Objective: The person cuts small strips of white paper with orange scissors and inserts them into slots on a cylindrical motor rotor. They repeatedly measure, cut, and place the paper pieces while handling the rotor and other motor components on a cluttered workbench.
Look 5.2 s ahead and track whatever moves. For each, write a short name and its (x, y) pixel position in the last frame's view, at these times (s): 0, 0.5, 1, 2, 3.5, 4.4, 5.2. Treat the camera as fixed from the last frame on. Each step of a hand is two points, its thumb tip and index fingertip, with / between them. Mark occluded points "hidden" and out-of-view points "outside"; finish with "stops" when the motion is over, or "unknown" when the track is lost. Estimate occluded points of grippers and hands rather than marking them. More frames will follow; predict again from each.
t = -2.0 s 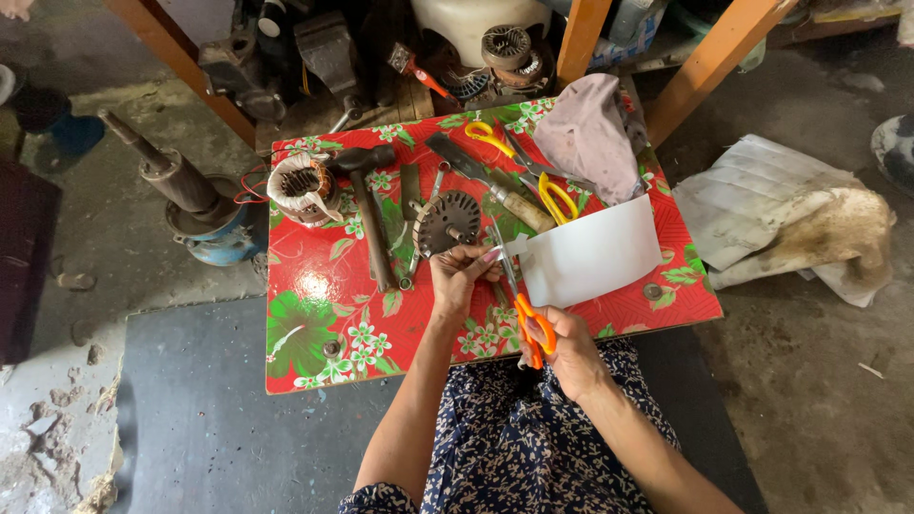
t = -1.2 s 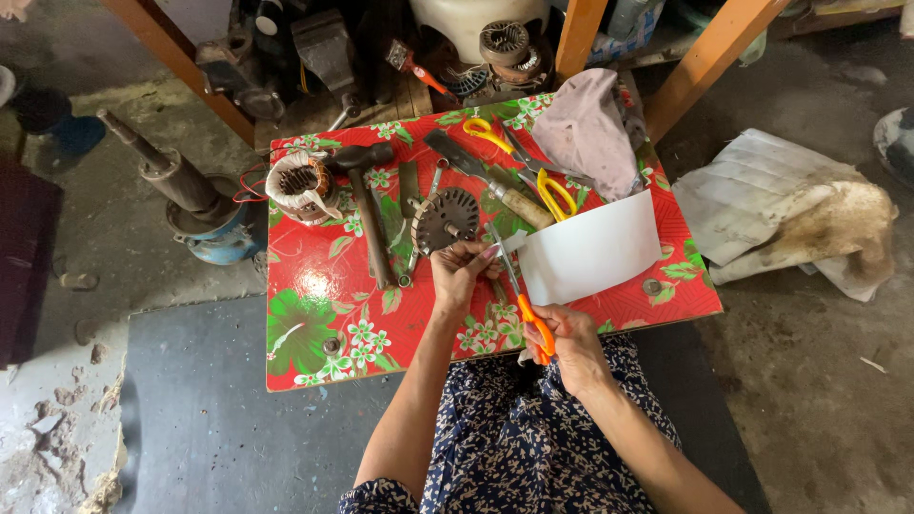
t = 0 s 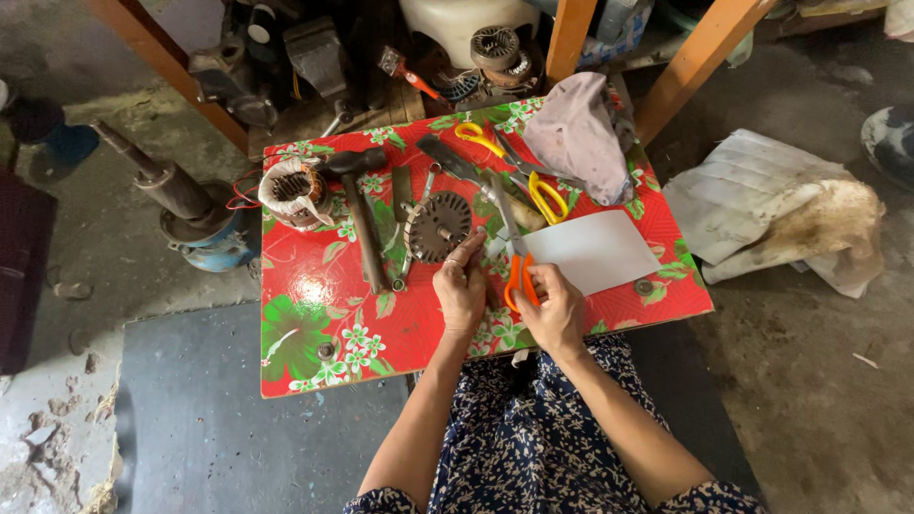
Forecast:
orange-handled scissors: (517, 253) (521, 255) (510, 266) (510, 266) (521, 263) (519, 288) (516, 290)
left hand: (474, 261)/(480, 233) (467, 258)/(471, 235) (469, 261)/(473, 232) (469, 267)/(475, 232) (484, 252)/(485, 253) stops
right hand: (514, 289)/(531, 268) (523, 292)/(533, 270) (515, 263)/(505, 244) (505, 257)/(501, 244) (532, 298)/(541, 267) (523, 332)/(530, 302) (520, 332)/(528, 300)

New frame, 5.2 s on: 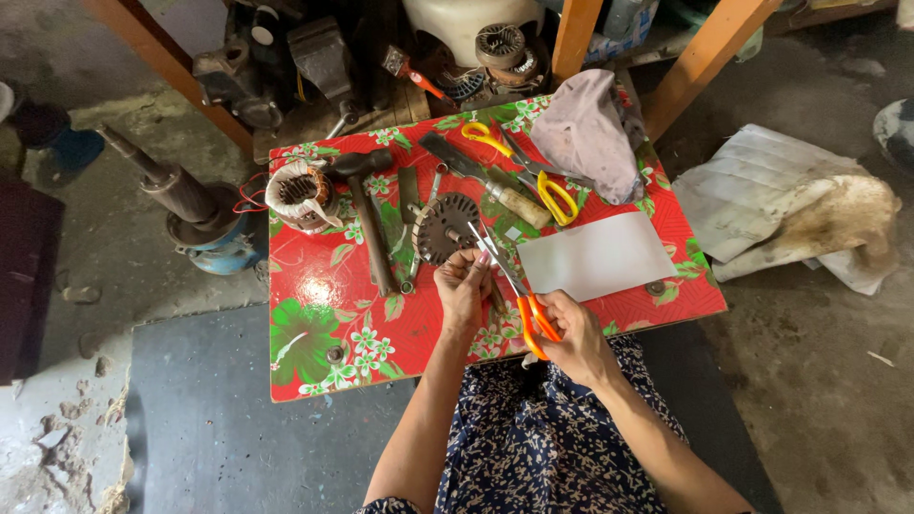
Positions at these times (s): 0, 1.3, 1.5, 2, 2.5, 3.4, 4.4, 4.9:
orange-handled scissors: (521, 293) (520, 294) (520, 295) (520, 293) (550, 268) (573, 275) stops
small white paper strip: (484, 246) (481, 246) (481, 247) (482, 246) (488, 245) (529, 245) (534, 250) (534, 251)
left hand: (483, 255)/(487, 257) (483, 254)/(487, 256) (483, 254)/(487, 257) (483, 254)/(487, 256) (486, 256)/(487, 258) (490, 257)/(489, 229) (524, 253)/(499, 203) (518, 257)/(494, 221)
right hand: (526, 335)/(533, 302) (525, 335)/(524, 306) (528, 336)/(526, 307) (528, 335)/(527, 308) (558, 306)/(568, 272) (535, 247)/(536, 243) (527, 257)/(530, 250) (529, 253)/(532, 249)

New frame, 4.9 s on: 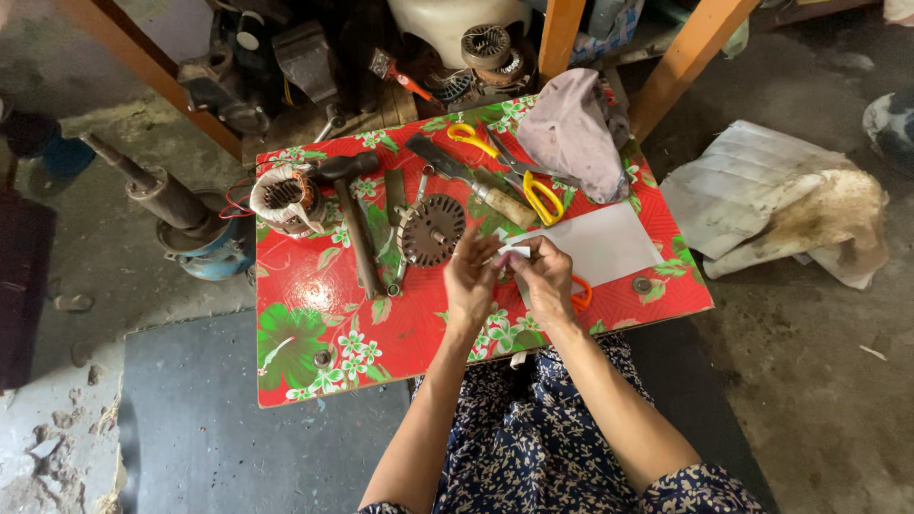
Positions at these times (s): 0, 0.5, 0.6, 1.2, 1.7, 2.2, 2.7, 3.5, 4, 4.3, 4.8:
orange-handled scissors: (554, 278) (554, 278) (554, 278) (554, 278) (554, 278) (554, 278) (526, 271) (526, 291) (543, 303) (528, 311) (512, 295)
small white paper strip: (516, 251) (502, 256) (501, 256) (495, 254) (496, 254) (494, 254) (488, 251) stops
left hand: (500, 258)/(476, 222) (486, 260)/(492, 259) (484, 259)/(490, 262) (485, 262)/(489, 259) (486, 261)/(490, 263) (484, 260)/(488, 261) (475, 257)/(478, 259) (474, 254)/(476, 255) (476, 251)/(477, 253) (475, 253)/(476, 252) (482, 251)/(482, 253)
right hand: (510, 254)/(513, 250) (499, 261)/(505, 258) (500, 261)/(502, 259) (504, 255)/(506, 253) (504, 256)/(504, 256) (502, 257)/(504, 259) (531, 268)/(535, 254) (557, 318)/(550, 287) (563, 344)/(559, 307) (542, 340)/(538, 320) (532, 321)/(523, 313)

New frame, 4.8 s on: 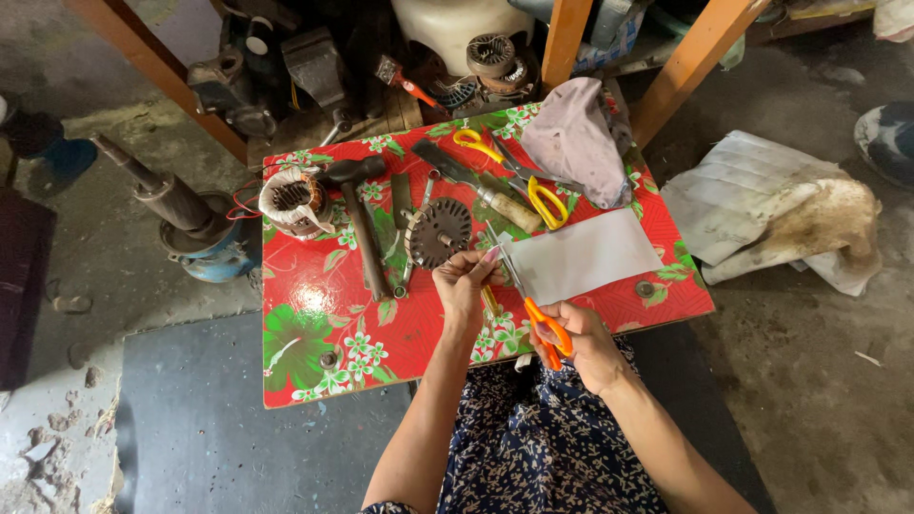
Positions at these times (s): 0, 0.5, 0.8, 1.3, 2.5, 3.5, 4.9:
orange-handled scissors: (526, 297) (525, 293) (523, 293) (527, 294) (524, 304) (509, 279) (509, 279)
small white paper strip: (498, 251) (500, 253) (499, 252) (501, 250) (498, 250) (520, 265) (512, 255)
left hand: (490, 255)/(490, 257) (492, 254)/(492, 257) (491, 254)/(491, 258) (490, 254)/(490, 256) (488, 254)/(489, 254) (502, 291)/(516, 265) (496, 263)/(499, 262)
right hand: (541, 324)/(532, 316) (539, 321)/(529, 313) (537, 321)/(528, 313) (541, 326)/(532, 314) (534, 342)/(528, 324) (538, 254)/(530, 270) (508, 261)/(506, 266)

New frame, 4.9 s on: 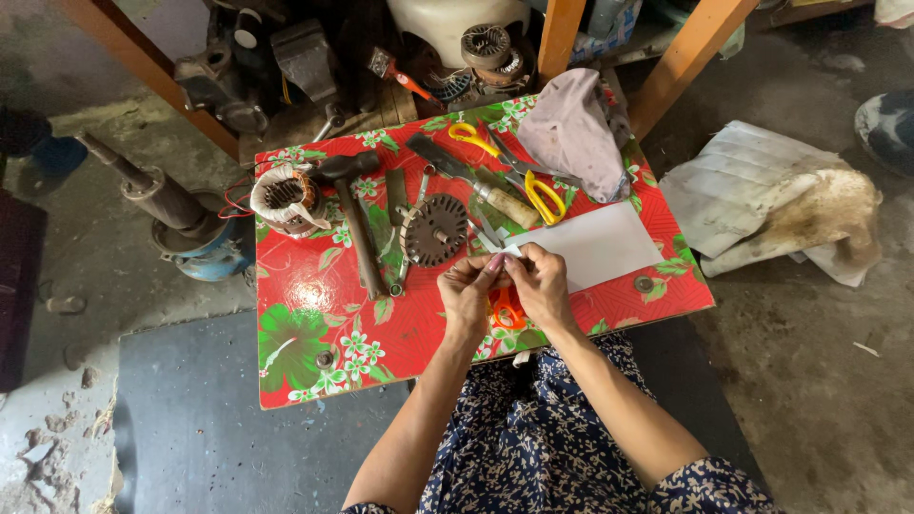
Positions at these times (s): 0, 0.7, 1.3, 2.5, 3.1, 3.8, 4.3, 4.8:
orange-handled scissors: (500, 278) (501, 276) (530, 279) (511, 292) stops
small white paper strip: (510, 251) (490, 248) (485, 244) (490, 248) stops
left hand: (494, 259)/(497, 259) (474, 249)/(476, 251) (472, 247)/(472, 251) (479, 250)/(480, 253) stops
right hand: (506, 258)/(504, 263) (519, 310)/(526, 272) (540, 318)/(546, 282) (525, 309)/(516, 310) (525, 309)/(516, 313) (523, 311)/(516, 317) (523, 315)/(513, 311) (516, 318)/(514, 309)

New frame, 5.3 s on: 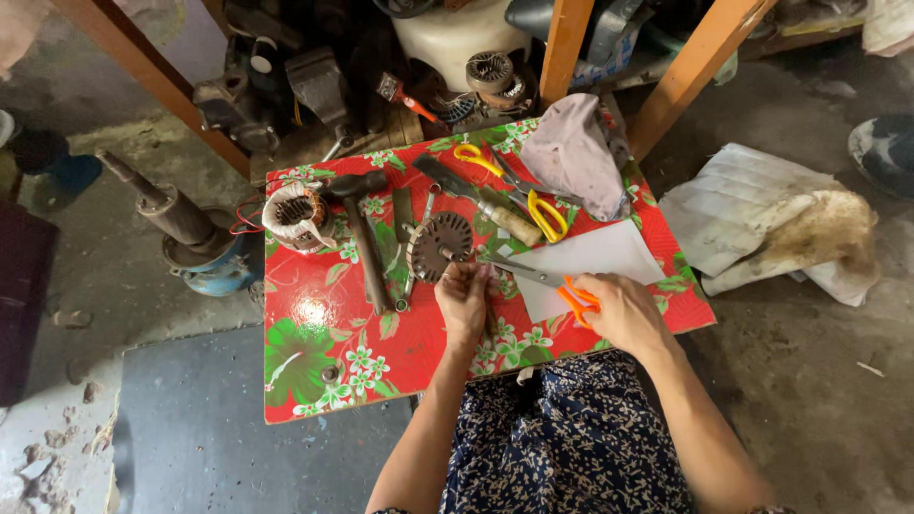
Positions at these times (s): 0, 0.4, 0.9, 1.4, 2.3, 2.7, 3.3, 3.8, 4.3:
slotted round motor rotor: (440, 246) (440, 246) (440, 246) (443, 249) (474, 229) stops
small white paper strip: (495, 268) (493, 266) (490, 263) (499, 260) (514, 254) (509, 259) (504, 264) (498, 276) (492, 273)
left hand: (483, 267)/(482, 268) (495, 274)/(485, 253) (478, 276)/(475, 254) (440, 272)/(408, 248) (481, 256)/(471, 242) (476, 259)/(454, 263) (497, 271)/(499, 265) (494, 276)/(494, 274) (484, 276)/(490, 274)
right hand: (584, 310)/(574, 284) (533, 272)/(522, 254) (502, 268)/(499, 249) (496, 278)/(499, 263) (513, 264)/(510, 247) (508, 263)/(509, 255) (508, 267)/(510, 260) (505, 286)/(498, 268) (501, 279)/(499, 273)

